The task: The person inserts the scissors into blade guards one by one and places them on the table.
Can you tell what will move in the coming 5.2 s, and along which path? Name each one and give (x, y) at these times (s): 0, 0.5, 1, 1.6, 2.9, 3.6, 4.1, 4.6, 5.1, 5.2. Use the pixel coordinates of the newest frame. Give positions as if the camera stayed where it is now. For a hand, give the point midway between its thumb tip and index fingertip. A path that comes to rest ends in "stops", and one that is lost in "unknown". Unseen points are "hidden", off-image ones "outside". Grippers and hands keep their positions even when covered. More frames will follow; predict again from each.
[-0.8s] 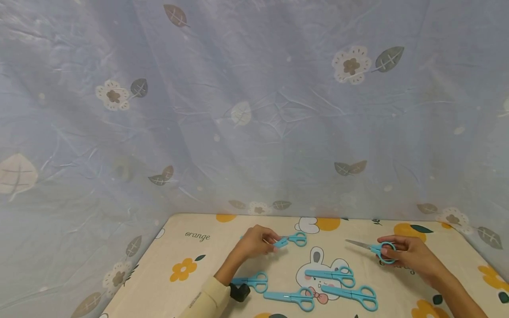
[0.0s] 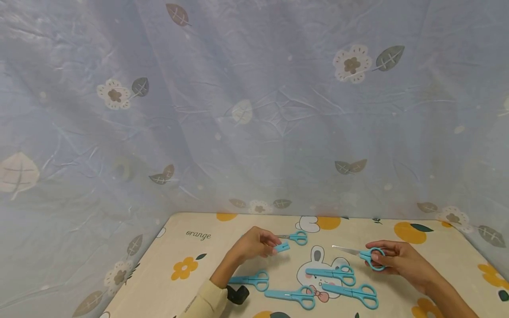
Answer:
light blue scissors: (363, 255) (360, 258) (354, 262) (350, 262) (342, 263) (336, 260) (335, 261) (331, 266) (326, 269) (326, 269)
light blue blade guard: (281, 247) (280, 253) (283, 254) (284, 253) (288, 257) (291, 257) (294, 257) (294, 261) (297, 264) (297, 264)
left hand: (277, 248) (275, 252) (279, 254) (280, 252) (283, 255) (286, 254) (289, 255) (289, 258) (291, 262) (291, 262)
right hand: (365, 250) (361, 254) (356, 257) (351, 257) (344, 256) (340, 255) (336, 254) (332, 259) (327, 262) (325, 262)

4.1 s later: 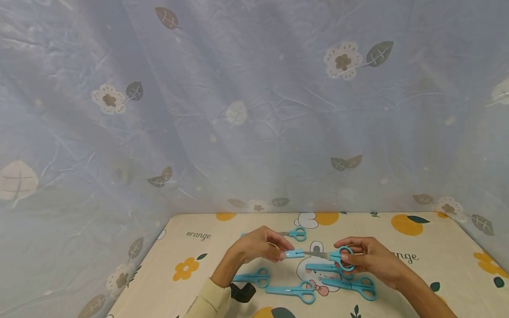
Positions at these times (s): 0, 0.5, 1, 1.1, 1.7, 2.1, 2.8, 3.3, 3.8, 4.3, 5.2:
light blue scissors: (333, 256) (330, 261) (326, 264) (325, 264) (321, 264) (321, 265) (320, 264) (318, 266) stops
light blue blade guard: (293, 254) (294, 258) (296, 261) (296, 261) (298, 263) (299, 263) (300, 265) stops
left hand: (288, 251) (289, 255) (291, 258) (291, 259) (292, 260) (294, 261) (294, 263) (294, 263) (295, 262) stops
right hand: (335, 249) (331, 254) (325, 257) (324, 257) (321, 256) (321, 257) (319, 256) (318, 259) stops

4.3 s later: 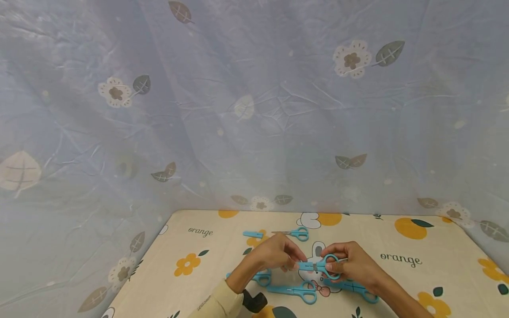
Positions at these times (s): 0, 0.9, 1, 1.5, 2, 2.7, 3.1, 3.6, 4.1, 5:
light blue scissors: (320, 267) (318, 265) (318, 265) (319, 267) (315, 263) (304, 256) (295, 254) (287, 256) (286, 258) (285, 259)
light blue blade guard: (305, 266) (307, 265) (306, 265) (308, 266) (307, 263) (295, 255) (285, 253) (278, 254) (277, 256) (275, 259)
left hand: (300, 263) (302, 262) (301, 262) (303, 264) (301, 261) (291, 251) (281, 250) (274, 252) (271, 254) (270, 258)
right hand: (320, 260) (319, 259) (318, 259) (318, 261) (315, 260) (304, 251) (301, 247) (301, 249) (312, 251) (321, 251)

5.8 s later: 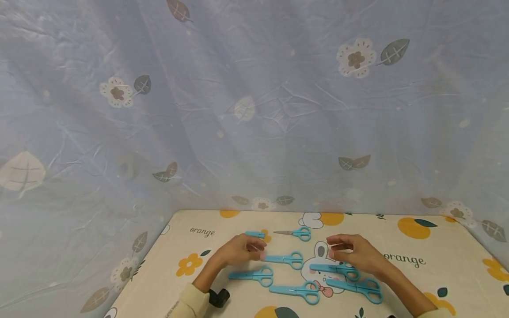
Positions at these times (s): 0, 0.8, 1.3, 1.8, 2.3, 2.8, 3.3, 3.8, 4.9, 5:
light blue scissors: (295, 233) (295, 233) (295, 233) (295, 233) (295, 233) (296, 234) (296, 232) (298, 232) (306, 228) (309, 229)
left hand: (265, 251) (256, 234) (256, 228) (256, 225) (257, 227) (258, 234) (254, 237) (254, 238) (254, 234) (256, 234)
right hand: (327, 247) (317, 237) (312, 230) (306, 228) (303, 230) (301, 234) (301, 235) (302, 234) (308, 226) (311, 226)

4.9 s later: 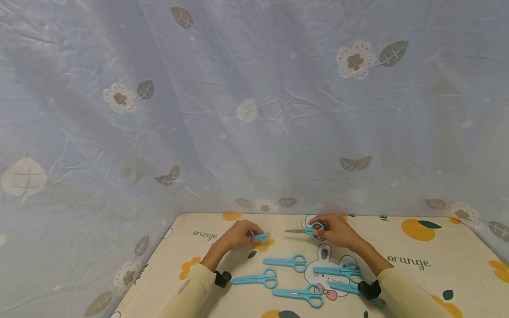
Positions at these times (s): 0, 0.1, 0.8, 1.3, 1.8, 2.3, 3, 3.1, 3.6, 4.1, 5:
light blue scissors: (308, 231) (311, 231) (332, 243) (342, 256) (347, 265) (348, 268) (348, 269) (347, 270) (345, 271) (341, 272) (338, 274)
light blue blade guard: (260, 237) (262, 236) (275, 241) (281, 251) (283, 255) (286, 261) (286, 262) (287, 263) (290, 265) (293, 265) (299, 270)
left hand: (256, 237) (258, 236) (272, 240) (277, 250) (279, 254) (280, 259) (282, 261) (282, 262) (285, 263) (288, 262) (294, 267)
right hand: (310, 228) (313, 229) (334, 238) (345, 251) (349, 259) (350, 263) (349, 263) (348, 264) (345, 265) (342, 265) (339, 266)

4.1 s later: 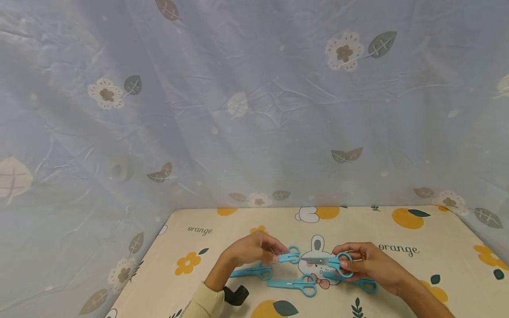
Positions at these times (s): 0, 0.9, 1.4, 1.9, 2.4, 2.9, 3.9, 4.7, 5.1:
light blue scissors: (332, 262) (330, 265) (328, 268) (326, 268) (323, 269) (322, 270) (321, 273) stops
light blue blade guard: (286, 257) (291, 262) (294, 264) (296, 265) (298, 268) (299, 269) (302, 273) stops
left hand: (281, 255) (287, 259) (289, 262) (291, 262) (293, 265) (293, 267) (295, 271) stops
right hand: (333, 256) (331, 257) (329, 260) (329, 260) (326, 262) (323, 263) (321, 266) stops

